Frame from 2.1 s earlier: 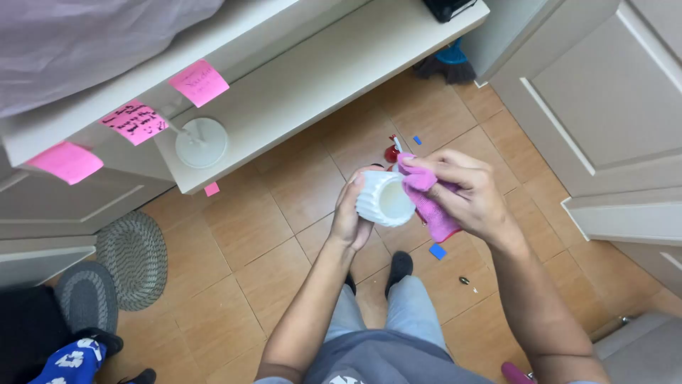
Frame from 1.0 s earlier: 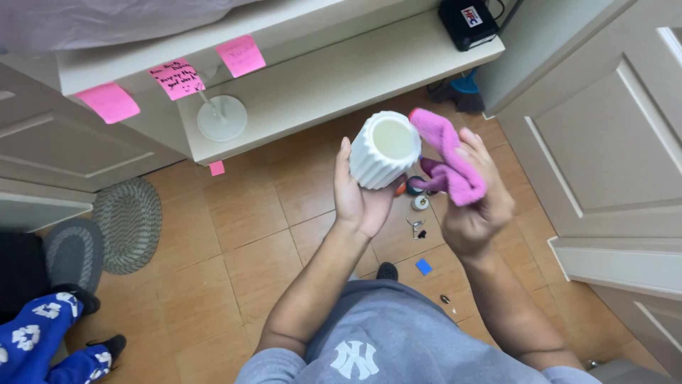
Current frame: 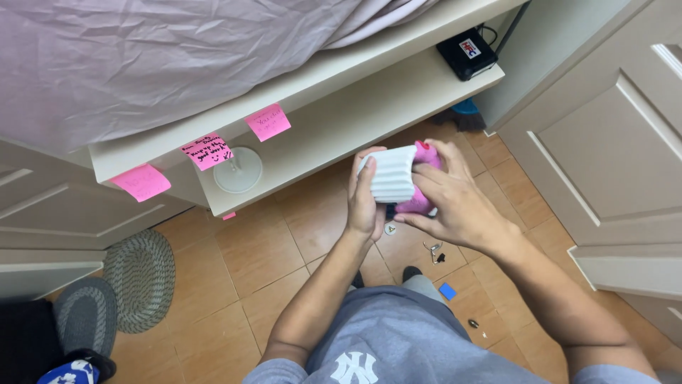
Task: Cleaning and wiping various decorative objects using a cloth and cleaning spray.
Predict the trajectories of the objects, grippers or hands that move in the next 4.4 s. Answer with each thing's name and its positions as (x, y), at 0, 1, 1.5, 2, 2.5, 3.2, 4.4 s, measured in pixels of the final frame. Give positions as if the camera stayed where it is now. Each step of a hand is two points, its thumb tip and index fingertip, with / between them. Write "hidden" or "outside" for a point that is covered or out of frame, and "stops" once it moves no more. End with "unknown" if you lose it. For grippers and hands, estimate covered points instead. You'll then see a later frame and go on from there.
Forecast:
white ribbed ceramic vase: (388, 175) (484, 184) (415, 186) (405, 199) (396, 211) (475, 235) (450, 197)
pink cleaning cloth: (423, 179) (455, 187) (469, 191) (375, 199) (426, 205) (492, 215) (485, 198)
left hand: (369, 160)/(383, 152) (477, 176)/(465, 157) (402, 184)/(394, 159) (391, 202)/(382, 176) (413, 213)/(404, 162) (499, 219)/(492, 189) (452, 207)/(459, 165)
right hand: (400, 221)/(404, 180) (491, 221)/(475, 194) (465, 198)/(460, 182) (378, 233)/(385, 173) (424, 230)/(405, 204) (489, 233)/(488, 189) (459, 232)/(453, 195)

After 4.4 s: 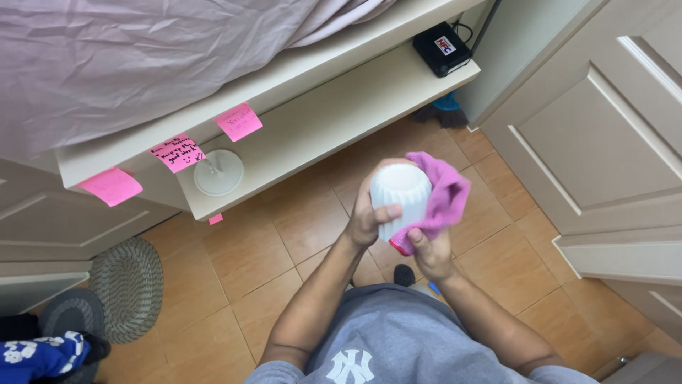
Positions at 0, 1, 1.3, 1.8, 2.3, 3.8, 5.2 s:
white ribbed ceramic vase: (400, 198) (382, 212) (404, 174) (457, 236) (421, 192) (419, 197) (401, 218)
pink cleaning cloth: (440, 197) (395, 184) (423, 195) (474, 205) (441, 222) (440, 229) (427, 228)
left hand: (398, 209)/(410, 166) (377, 187)/(397, 176) (397, 175)/(402, 163) (466, 217)/(461, 187) (403, 190)/(428, 172) (406, 205)/(426, 178) (408, 208)/(412, 201)
right hand: (414, 232)/(412, 194) (381, 197)/(382, 165) (401, 226)/(418, 184) (473, 212)/(452, 193) (428, 251)/(448, 214) (416, 269)/(435, 231) (421, 256)/(406, 197)

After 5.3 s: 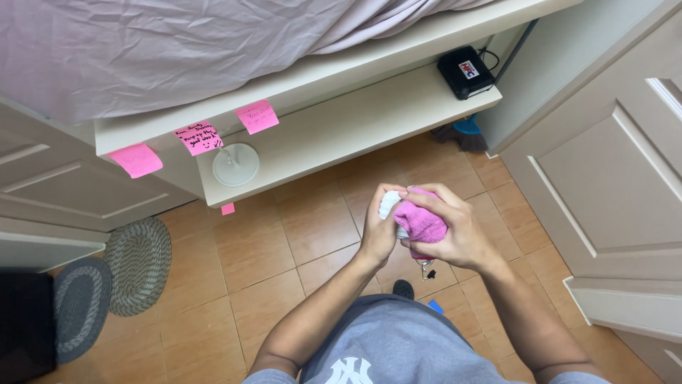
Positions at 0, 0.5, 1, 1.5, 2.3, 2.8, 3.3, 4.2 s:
white ribbed ceramic vase: (395, 210) (427, 206) (424, 219) (420, 213) (434, 212) (431, 206) (440, 193) (462, 199)
pink cleaning cloth: (420, 221) (447, 220) (456, 225) (447, 214) (468, 204) (464, 201) (471, 206) (496, 209)
left hand: (404, 200)/(405, 194) (414, 188)/(424, 190) (421, 201)/(428, 202) (409, 190)/(422, 190) (426, 196)/(433, 196) (423, 187)/(441, 196) (430, 185)/(433, 186) (447, 183)/(456, 188)
right hand: (406, 243)/(403, 194) (416, 238)/(444, 199) (437, 245)/(440, 215) (421, 236)/(434, 187) (441, 229)/(460, 175) (448, 200)/(451, 184) (440, 214)/(478, 183) (462, 225)/(503, 176)

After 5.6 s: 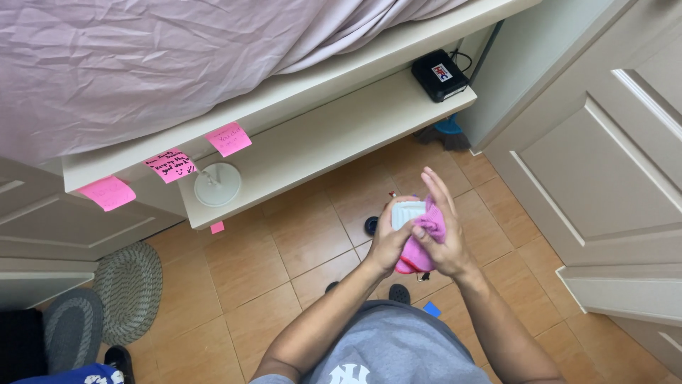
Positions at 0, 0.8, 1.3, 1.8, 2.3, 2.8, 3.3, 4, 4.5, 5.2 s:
white ribbed ceramic vase: (407, 217) (429, 248) (416, 248) (406, 239) (402, 205) (425, 230) (413, 199) (406, 224) (417, 250) (412, 233)
pink cleaning cloth: (423, 236) (450, 223) (440, 225) (430, 224) (420, 205) (443, 198) (420, 236) (432, 212) (443, 226) (429, 214)
left hand: (419, 219)/(416, 201) (437, 218)/(448, 207) (424, 213)/(435, 211) (406, 200)/(429, 205) (403, 199)/(410, 185) (433, 221)/(437, 198) (405, 201)/(414, 179) (398, 210)/(423, 198) (408, 227)/(436, 221) (420, 224)/(419, 196)
right hand: (412, 229)/(425, 175) (452, 209)/(440, 209) (435, 218)/(432, 212) (421, 211)/(417, 204) (415, 201)/(419, 173) (449, 198)/(436, 190) (405, 259)/(444, 215) (426, 234)/(436, 190) (441, 253)/(445, 215) (436, 220)/(424, 199)

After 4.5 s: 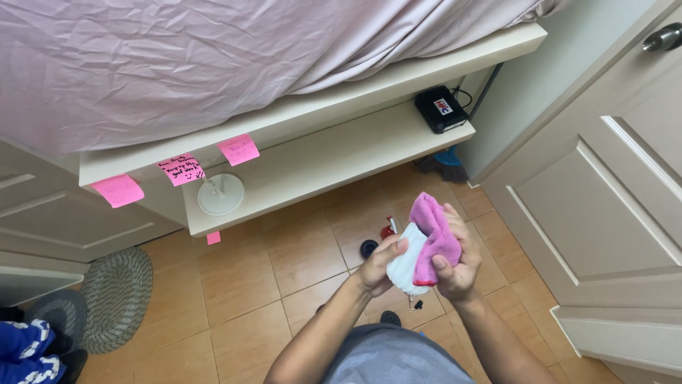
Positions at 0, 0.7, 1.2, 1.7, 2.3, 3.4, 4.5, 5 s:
white ribbed ceramic vase: (408, 261) (404, 244) (393, 263) (385, 252) (392, 219) (398, 257) (428, 260) (425, 225)
pink cleaning cloth: (434, 237) (421, 225) (414, 242) (396, 231) (406, 248) (404, 227) (433, 229) (454, 232)
left hand: (401, 238)/(429, 236) (412, 234)/(414, 210) (396, 245)/(417, 238) (389, 246)/(394, 221) (382, 209)/(396, 199) (407, 246)/(409, 231) (427, 246)/(425, 215) (431, 234)/(433, 206)
right hand: (430, 262)/(436, 227) (428, 231)/(417, 211) (420, 258)/(414, 244) (399, 221)/(395, 226) (389, 265)/(408, 255) (405, 214)/(403, 228) (435, 218)/(436, 225) (454, 251)/(450, 222)

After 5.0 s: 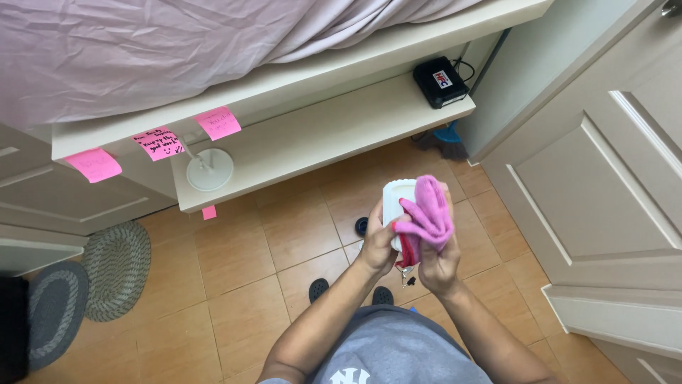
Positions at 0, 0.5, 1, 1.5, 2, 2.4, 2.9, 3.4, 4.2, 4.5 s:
white ribbed ceramic vase: (399, 209) (408, 240) (401, 231) (374, 198) (365, 233) (354, 191) (381, 242) (386, 215) (378, 200) (376, 202)
pink cleaning cloth: (427, 218) (433, 226) (423, 199) (384, 223) (361, 196) (371, 214) (396, 211) (407, 186) (385, 244) (399, 245)
left hand: (403, 219)/(409, 189) (412, 240)/(429, 202) (411, 229)/(409, 198) (353, 203)/(381, 183) (371, 229)/(372, 200) (342, 197)/(360, 183) (376, 227)/(398, 220) (395, 220)/(399, 188) (395, 228)/(362, 172) (390, 231)/(365, 168)
right hand: (426, 238)/(423, 207) (439, 243)/(428, 215) (433, 194)/(425, 212) (376, 250)/(407, 206) (365, 189)/(377, 205) (368, 234)/(374, 210) (397, 227)/(401, 212) (410, 192)/(400, 186) (408, 213)/(390, 199) (425, 216)/(406, 204)

